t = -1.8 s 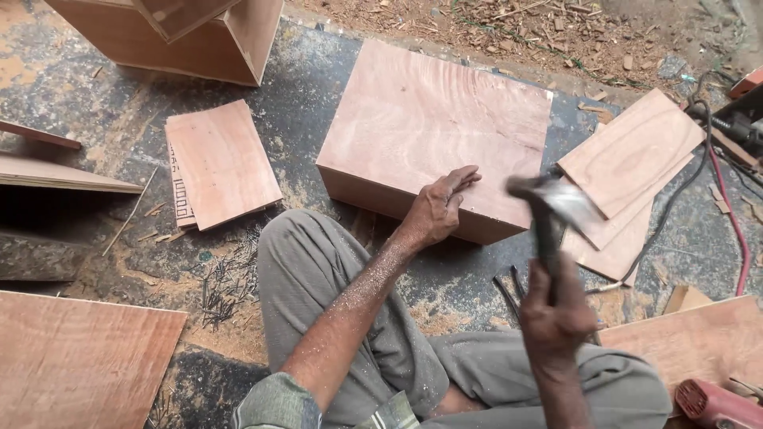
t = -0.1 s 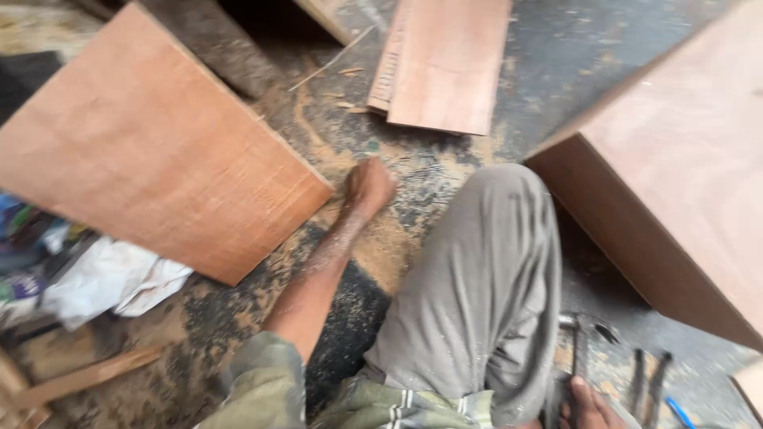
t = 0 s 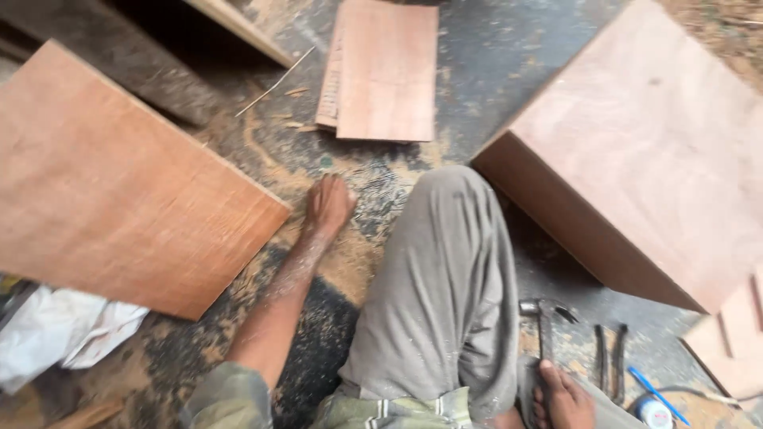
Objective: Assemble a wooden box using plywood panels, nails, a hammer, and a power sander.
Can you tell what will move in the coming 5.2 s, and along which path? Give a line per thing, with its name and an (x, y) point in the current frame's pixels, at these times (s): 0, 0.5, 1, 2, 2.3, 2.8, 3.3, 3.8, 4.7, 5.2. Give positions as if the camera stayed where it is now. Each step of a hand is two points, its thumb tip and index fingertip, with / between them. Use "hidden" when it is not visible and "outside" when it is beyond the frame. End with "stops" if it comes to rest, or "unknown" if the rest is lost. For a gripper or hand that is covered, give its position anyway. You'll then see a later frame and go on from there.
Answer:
claw hammer: (546, 340) (549, 347) (629, 276) (616, 211) outside (610, 209) (621, 221) (573, 320) (549, 329) (563, 326)
small steel nail: hidden (578, 158) (595, 168) hidden hidden hidden hidden hidden hidden hidden
left hand: (344, 194)/(339, 194) (581, 159)/(592, 134) (594, 165)/(604, 132) (569, 152)/(585, 103) (565, 150)/(580, 108) (563, 148)/(586, 107) (556, 161)/(574, 125) (525, 180)/(545, 170) (364, 166)/(365, 165) (349, 185)/(355, 183)
right hand: (544, 363)/(536, 373) (544, 369)/(551, 373) (617, 314)/(615, 307) (617, 243)/(637, 239) outside (625, 250)/(639, 249) (621, 254)/(646, 253) (570, 350)/(579, 356) (592, 320)/(609, 331) (581, 337)/(602, 350)

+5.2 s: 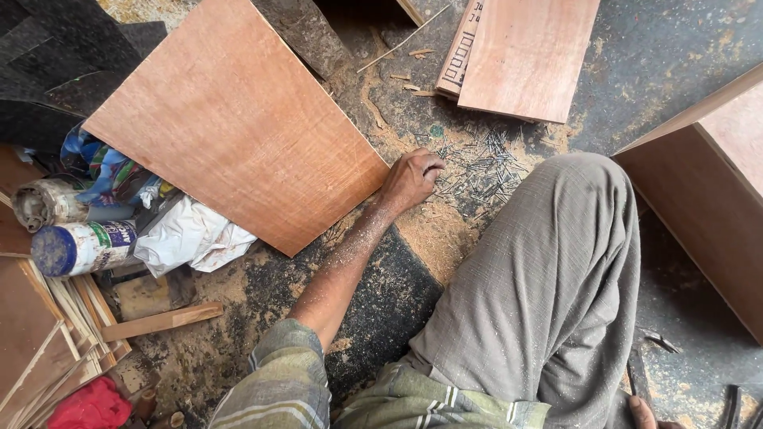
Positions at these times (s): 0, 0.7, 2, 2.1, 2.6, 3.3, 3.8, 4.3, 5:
plywood box: (713, 191) (713, 191) outside outside outside outside stops
claw hammer: (638, 372) (624, 375) (623, 392) (623, 392) (623, 392) outside outside outside outside
left hand: (434, 168)/(440, 168) (436, 188)/(433, 187) outside outside outside outside outside outside (722, 316)/(762, 287)
right hand: (660, 388)/(684, 411) (625, 401)/(650, 428) outside outside outside outside outside outside outside

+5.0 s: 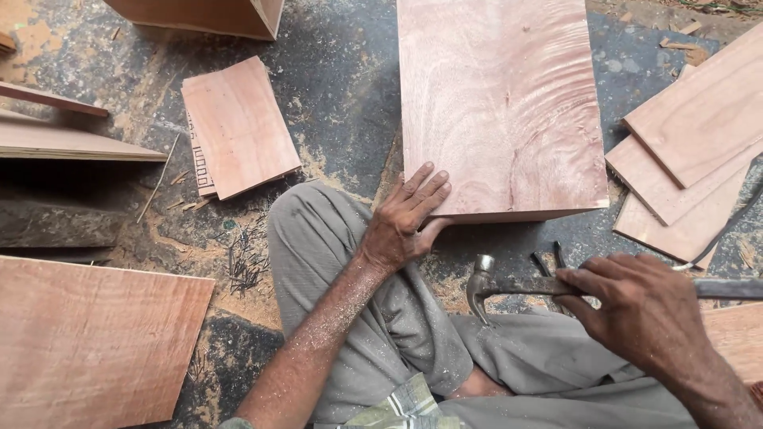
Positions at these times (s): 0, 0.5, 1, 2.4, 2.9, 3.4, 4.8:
plywood box: (501, 107) (501, 107) (501, 107) (462, 92) (464, 88) (489, 112) (581, 124)
claw hammer: (542, 286) (552, 260) (581, 248) (496, 307) (486, 307) stops
left hand: (448, 222)/(447, 188) (436, 220)/(438, 190) (441, 213)/(444, 184) (447, 185)/(408, 137) (396, 142)/(413, 135) (416, 162)/(428, 153) (503, 111)/(470, 99)
right hand: (561, 302)/(570, 273) (559, 285)/(578, 268) (614, 292)/(630, 276) (516, 326)/(523, 318) (618, 160)/(627, 160) (614, 209)/(618, 206) unknown

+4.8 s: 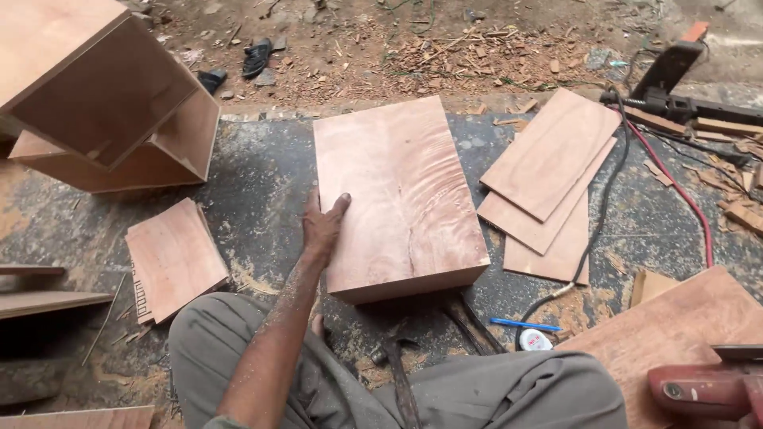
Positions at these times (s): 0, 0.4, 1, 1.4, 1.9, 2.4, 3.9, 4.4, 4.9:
plywood box: (399, 200) (372, 199) (301, 206) (301, 206) (301, 206) (301, 206) (273, 203) stops
red and grey power saw: (709, 391) (594, 317) (372, 269) (363, 267) (458, 238) (618, 190) (339, 255) (338, 257) (332, 249)
left hand: (347, 199)/(329, 192) (329, 192)/(310, 182) (217, 212)/(253, 211) (197, 221)/(233, 216) outside/(419, 428) (542, 304)/(552, 290) (294, 297)/(297, 293) (297, 297)/(299, 289) (297, 295)/(301, 286)

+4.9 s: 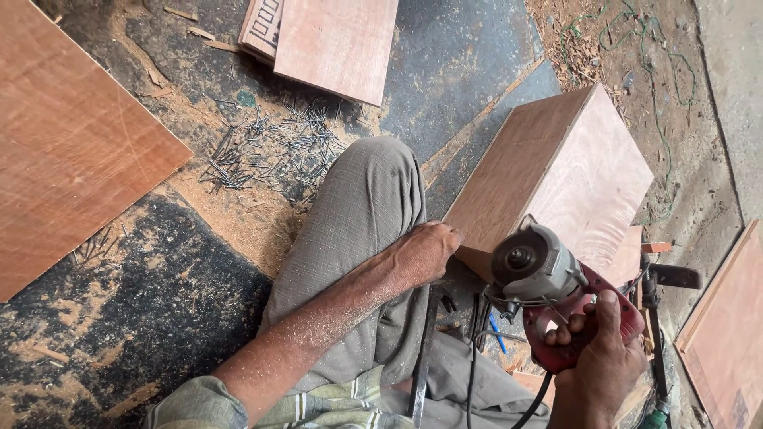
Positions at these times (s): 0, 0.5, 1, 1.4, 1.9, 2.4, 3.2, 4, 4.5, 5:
plywood box: (554, 185) (560, 183) (555, 194) (548, 215) (539, 229) (532, 230) (540, 223) (571, 237) stops
red and grey power saw: (554, 292) (565, 271) (579, 242) (594, 233) (602, 215) (619, 187) (638, 151) (582, 337) outside outside
left hand: (443, 252)/(450, 247) (442, 256)/(448, 249) (456, 268)/(444, 262) (512, 283)/(478, 241) (505, 281)/(475, 239) (504, 276)/(474, 236) (502, 275)/(472, 233) (430, 263)/(429, 254) (437, 271)/(437, 255) (340, 243)/(351, 237)
right hand: (609, 294)/(600, 300) (618, 271)/(611, 277) (632, 234)/(618, 248) (649, 226)/(640, 238) (661, 200)/(651, 212) (678, 171)/(678, 178) (697, 125)/(692, 134) (681, 374)/(629, 369) outside outside

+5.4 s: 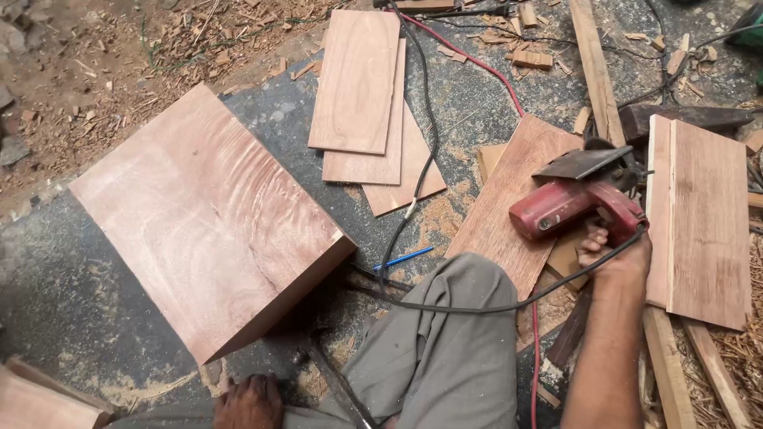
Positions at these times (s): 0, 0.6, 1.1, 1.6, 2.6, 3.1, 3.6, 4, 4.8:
plywood box: (209, 224) (209, 224) (209, 224) (209, 224) (209, 224) (209, 224) (215, 241) (130, 267) outside
red and grey power saw: (578, 197) (558, 196) stops
blue pen: (403, 259) (398, 256) (387, 244) (400, 215) (117, 248) (301, 334) (297, 345) (294, 353) (294, 353)
left hand: (272, 379)/(262, 385) (267, 379)/(261, 384) (269, 364)/(266, 367) (174, 358)/(167, 361) (180, 353)/(180, 349) (161, 336)/(166, 333) (153, 328)/(144, 292) (91, 344)/(117, 335) outside
right hand: (642, 212)/(613, 211) (419, 235)/(420, 239) (409, 245)/(421, 244) (420, 231)/(433, 223) (172, 220)/(183, 220) (327, 307)/(352, 313) (281, 220)/(325, 208) (148, 288)/(201, 256) unknown

